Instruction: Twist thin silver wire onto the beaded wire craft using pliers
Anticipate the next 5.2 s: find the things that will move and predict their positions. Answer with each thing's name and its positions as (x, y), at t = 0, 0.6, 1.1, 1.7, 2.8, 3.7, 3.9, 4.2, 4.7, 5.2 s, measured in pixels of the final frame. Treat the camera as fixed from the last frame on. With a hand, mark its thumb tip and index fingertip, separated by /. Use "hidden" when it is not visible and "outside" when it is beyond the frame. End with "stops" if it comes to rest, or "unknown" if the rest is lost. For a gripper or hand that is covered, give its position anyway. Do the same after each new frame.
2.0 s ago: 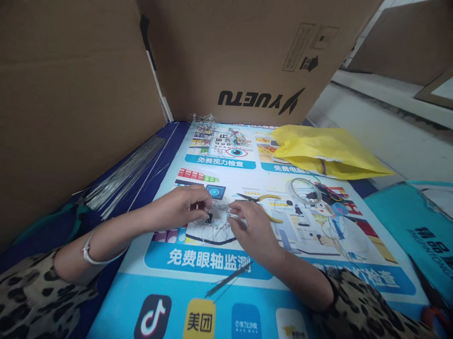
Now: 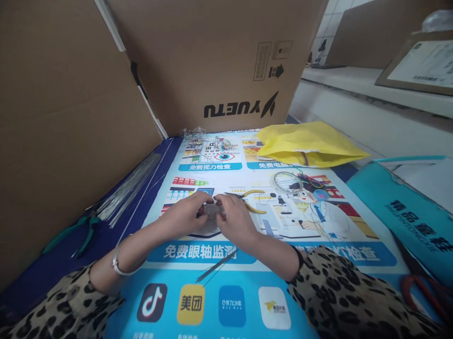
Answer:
left hand: (206, 214)/(213, 206) (195, 209)/(206, 212) (197, 210)/(201, 221) (200, 208)/(210, 208) (205, 217)/(207, 220) (203, 217)/(204, 218) (203, 216)/(204, 216) (200, 217)/(204, 216) (203, 217)/(206, 212) (203, 217)/(208, 213)
right hand: (222, 213)/(214, 200) (226, 205)/(217, 200) (217, 215)/(213, 210) (216, 216)/(217, 216) (218, 214)/(219, 216) (219, 209)/(215, 197) (218, 209)/(214, 201) (217, 212)/(213, 203) (217, 212)/(215, 202) (217, 222)/(214, 201)

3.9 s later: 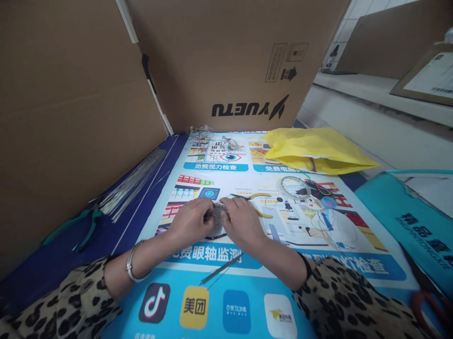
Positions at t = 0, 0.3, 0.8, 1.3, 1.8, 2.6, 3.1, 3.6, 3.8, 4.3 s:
beaded silver wire craft: (218, 216) (217, 216) (218, 216) (219, 215) (219, 215) (219, 217) (220, 214) (221, 213) (222, 211) (219, 202)
left hand: (208, 217)/(209, 217) (206, 218)/(209, 216) (208, 217)/(212, 213) (208, 218)/(213, 214) (208, 217)/(214, 214) (212, 217)/(216, 215) (213, 216)/(217, 212) (212, 215)/(225, 207) (214, 214)/(225, 213) (209, 197)/(212, 200)
right hand: (224, 211)/(220, 201) (223, 214)/(219, 204) (223, 214)/(220, 203) (222, 224)/(220, 202) (223, 216)/(224, 219) (223, 217)/(225, 217) (223, 215)/(220, 204) (223, 214)/(221, 204) (223, 214)/(224, 203) (230, 205)/(229, 198)

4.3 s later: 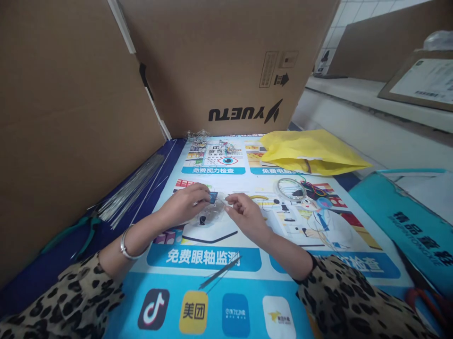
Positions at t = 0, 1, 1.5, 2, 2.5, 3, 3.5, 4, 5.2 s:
beaded silver wire craft: (217, 205) (215, 207) (213, 210) (213, 209) (213, 209) (214, 212) stops
left hand: (206, 201)/(210, 204) (204, 202)/(209, 204) (204, 204)/(208, 207) (206, 203)/(208, 206) (206, 203)/(208, 206) (207, 208)/(210, 211) (206, 210)/(211, 212) (206, 210)/(210, 211) (203, 224)/(211, 189)
right hand: (228, 208)/(227, 201) (229, 204)/(223, 202) (224, 210)/(221, 205) (223, 211)/(222, 204) (224, 212)/(221, 204) (220, 216)/(220, 195) (217, 220)/(217, 199) (218, 221)/(217, 202) (218, 221)/(217, 203)

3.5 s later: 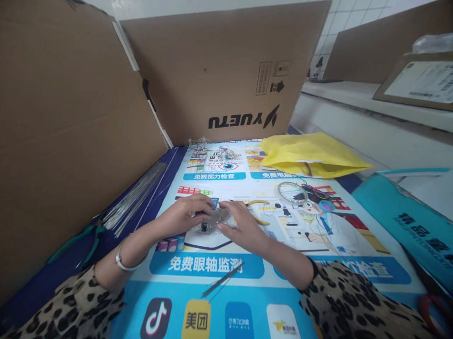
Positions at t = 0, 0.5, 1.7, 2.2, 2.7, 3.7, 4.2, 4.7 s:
left hand: (207, 216)/(212, 218) (207, 216)/(211, 217) (204, 231)/(212, 195) (214, 239)/(217, 204) (218, 235)/(218, 203) (222, 223)/(226, 208) stops

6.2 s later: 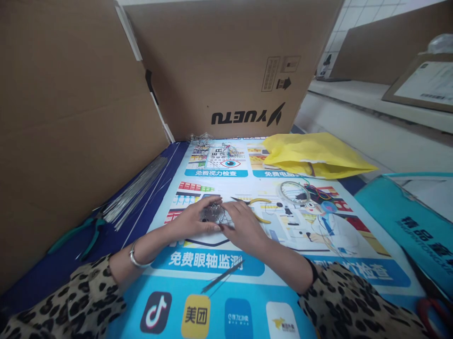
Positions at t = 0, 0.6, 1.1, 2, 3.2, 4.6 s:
beaded silver wire craft: (215, 215) (217, 214) (214, 215) (213, 212) (189, 178) (232, 158)
left hand: (220, 228)/(221, 198) (217, 225)/(220, 196) (204, 208)/(209, 197) (211, 202)/(213, 201) (188, 167)/(187, 167) (230, 159)/(231, 159)
right hand: (222, 224)/(220, 205) (227, 222)/(222, 202) (235, 209)/(228, 201) (234, 210)/(228, 203) (231, 213)/(225, 205) (225, 224)/(218, 217)

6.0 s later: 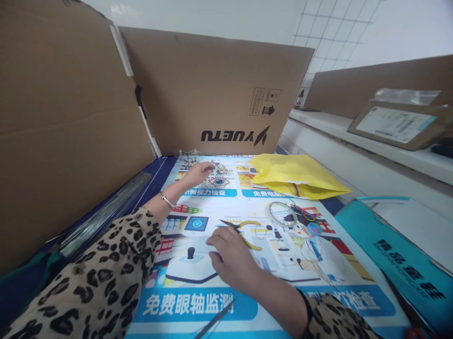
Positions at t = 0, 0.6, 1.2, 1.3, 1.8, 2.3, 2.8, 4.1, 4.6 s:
beaded silver wire craft: hidden (190, 182) (200, 209) (203, 223) (203, 252) (200, 256) (201, 256) (197, 257) (196, 258)
left hand: (210, 172)/(215, 171) (192, 181)/(194, 182) (191, 211)/(196, 213) (194, 225)/(198, 229) (196, 266)/(197, 273) (194, 268)/(193, 276) (193, 272)/(194, 281) (188, 248)/(201, 236) (190, 257)/(203, 237)
right hand: (213, 253)/(206, 245) (213, 252)/(207, 246) (217, 244)/(208, 244) (220, 241)/(211, 239) (214, 256)/(207, 258) (208, 263)/(207, 266) (207, 264)/(206, 265) (209, 261)/(205, 264) (209, 262)/(202, 261)

